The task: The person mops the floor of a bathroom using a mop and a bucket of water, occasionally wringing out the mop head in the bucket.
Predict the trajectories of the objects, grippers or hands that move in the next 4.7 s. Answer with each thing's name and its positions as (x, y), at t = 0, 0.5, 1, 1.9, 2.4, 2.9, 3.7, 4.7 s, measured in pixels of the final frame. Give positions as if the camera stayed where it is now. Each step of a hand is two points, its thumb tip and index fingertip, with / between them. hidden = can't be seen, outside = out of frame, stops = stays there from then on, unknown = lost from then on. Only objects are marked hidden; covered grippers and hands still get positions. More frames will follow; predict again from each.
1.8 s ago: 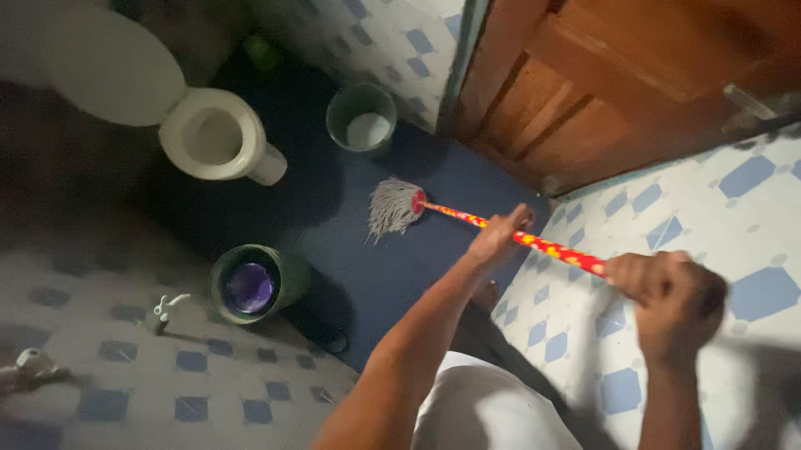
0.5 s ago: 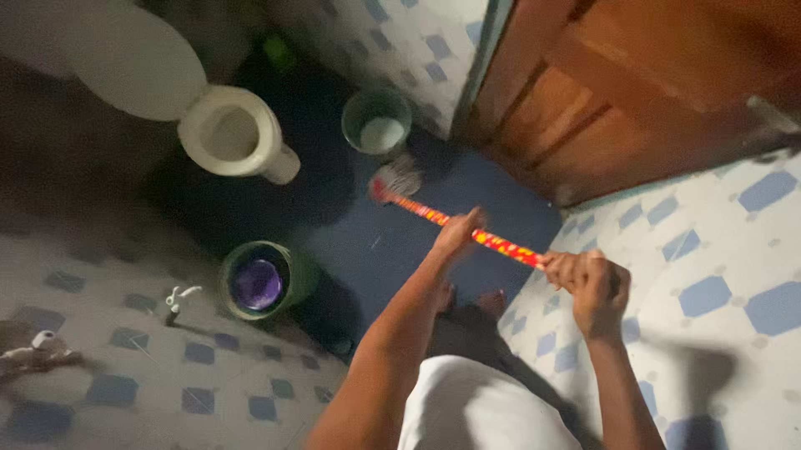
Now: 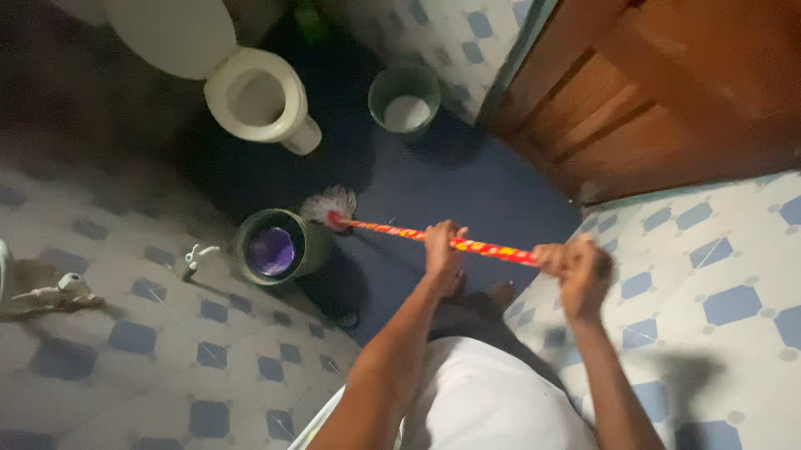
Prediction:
string mop with red floral handle: (411, 234) (560, 250) (558, 263) (504, 257) (626, 236) (630, 242) (502, 234) (626, 260)
left hand: (465, 231)/(459, 233) (631, 264)/(618, 269) (615, 288)/(605, 289) (556, 253)/(546, 265) (658, 271)/(651, 268) (652, 284)/(655, 278) (529, 236)/(527, 234) (647, 282)/(653, 280)
right hand: (590, 236)/(579, 271) outside/(778, 349) outside (787, 281)/(736, 315) outside outside (702, 263)/(678, 301) outside

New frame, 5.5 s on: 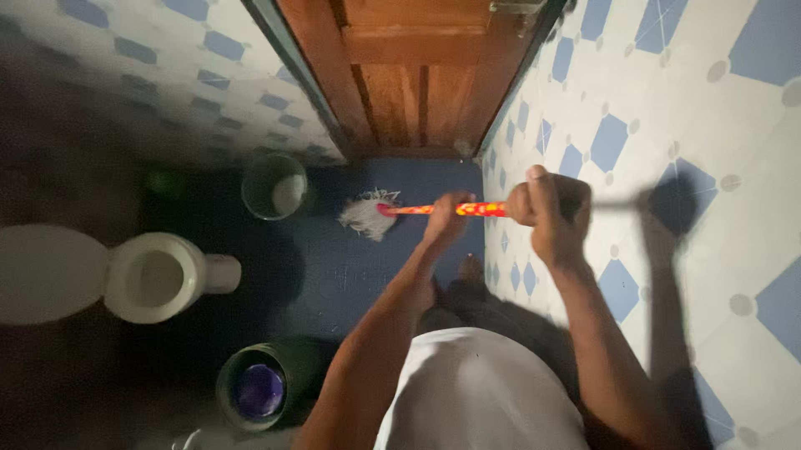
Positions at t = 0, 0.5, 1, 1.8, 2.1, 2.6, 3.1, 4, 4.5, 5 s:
string mop with red floral handle: (425, 210) (486, 189) (425, 197) (458, 204) (472, 191) (416, 193) (368, 241) (442, 221) (374, 217) (369, 273)
left hand: (470, 203)/(471, 199) (530, 198)/(534, 191) (471, 204)/(467, 202) (501, 211)/(496, 200) (523, 213)/(520, 205) (468, 202)/(466, 199) (432, 236)/(413, 229) (504, 223)/(504, 211) (442, 213)/(433, 217) (426, 247)/(419, 256)
right hand: (538, 168)/(543, 219) (572, 176)/(580, 220) (558, 167)/(558, 211) (525, 177)/(550, 220) (515, 217)/(523, 234) (489, 204)/(487, 230) (463, 203)/(458, 201) (478, 223)/(468, 204) (456, 220)/(445, 205) (466, 201)/(460, 200)

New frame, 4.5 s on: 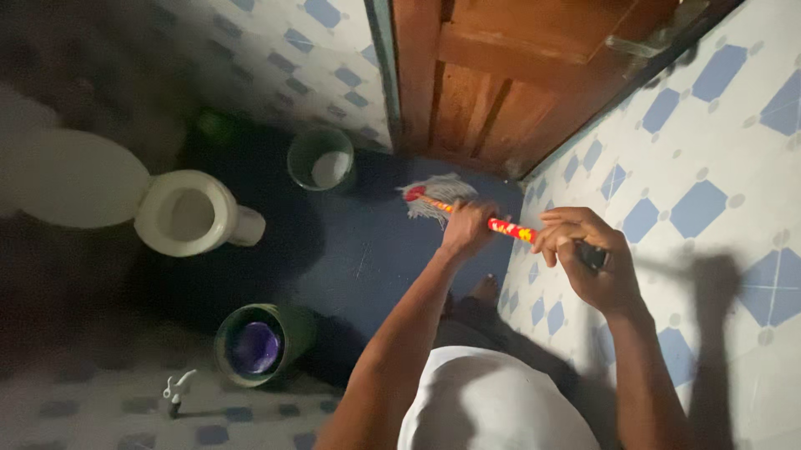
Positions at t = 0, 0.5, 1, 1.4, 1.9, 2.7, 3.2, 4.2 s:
string mop with red floral handle: (448, 209) (426, 263) (476, 231) (519, 228) (441, 249) (503, 215) (516, 225) (518, 211)
left hand: (509, 222)/(496, 224) (482, 252)/(472, 258) (523, 221)/(516, 228) (576, 243)/(570, 242) (487, 260)/(489, 256) (546, 223)/(541, 224) (573, 247)/(566, 243) (555, 228)/(553, 227)
right hand: (558, 238)/(547, 219) (564, 220)/(558, 218) (587, 235)/(567, 246) (654, 243)/(635, 245) (588, 247)/(577, 251) (627, 217)/(621, 269) (699, 237)/(680, 283) (684, 234)/(668, 274)

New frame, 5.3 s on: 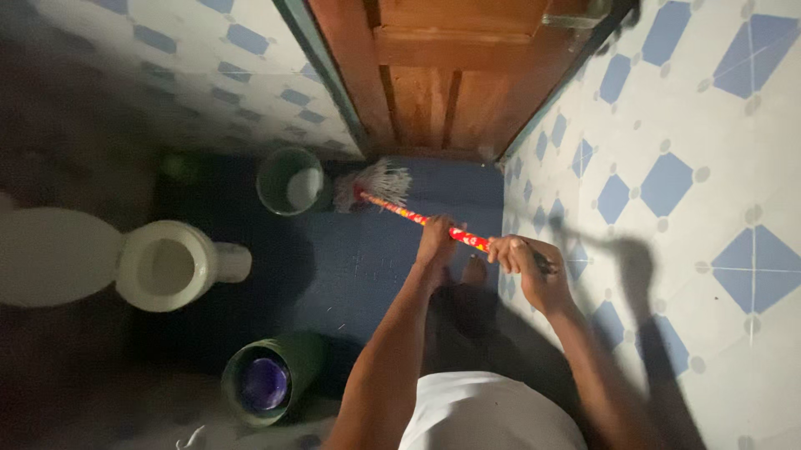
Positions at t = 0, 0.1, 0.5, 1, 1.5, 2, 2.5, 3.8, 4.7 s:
string mop with red floral handle: (417, 217) (420, 216) (502, 204) (504, 232) (410, 240) (429, 246) (472, 226) (411, 248) (425, 246)
left hand: (467, 225)/(457, 229) (468, 220)/(458, 226) (546, 206)/(539, 211) (556, 250)/(552, 241) (459, 239)/(449, 243) (472, 236)/(469, 237) (525, 232)/(516, 234) (471, 227)/(465, 234) (489, 247)/(489, 245)
right hand: (522, 239)/(521, 271) (532, 231)/(528, 266) (648, 227)/(648, 273) (655, 240)/(654, 285) (515, 249)/(518, 281) (542, 252)/(555, 284) (550, 278)/(562, 304) (532, 237)/(546, 271) (572, 239)/(578, 269)

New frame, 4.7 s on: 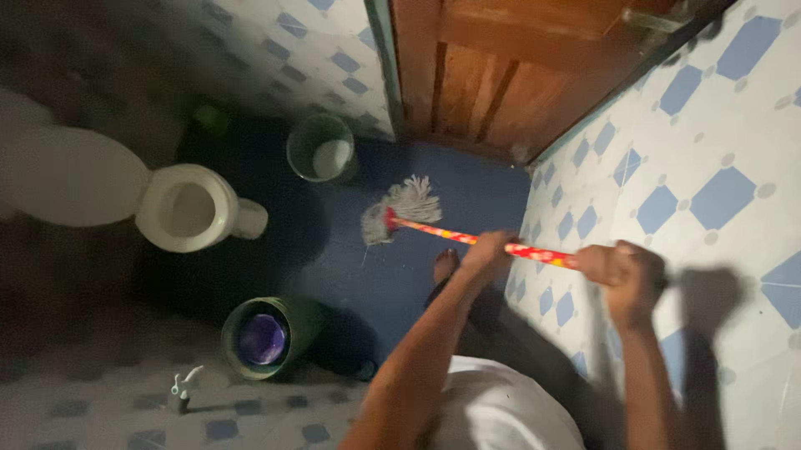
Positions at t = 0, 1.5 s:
string mop with red floral handle: (458, 236) (505, 219)
left hand: (518, 246)/(518, 244) (566, 237)/(562, 236)
right hand: (624, 246)/(624, 276) (691, 246)/(686, 286)

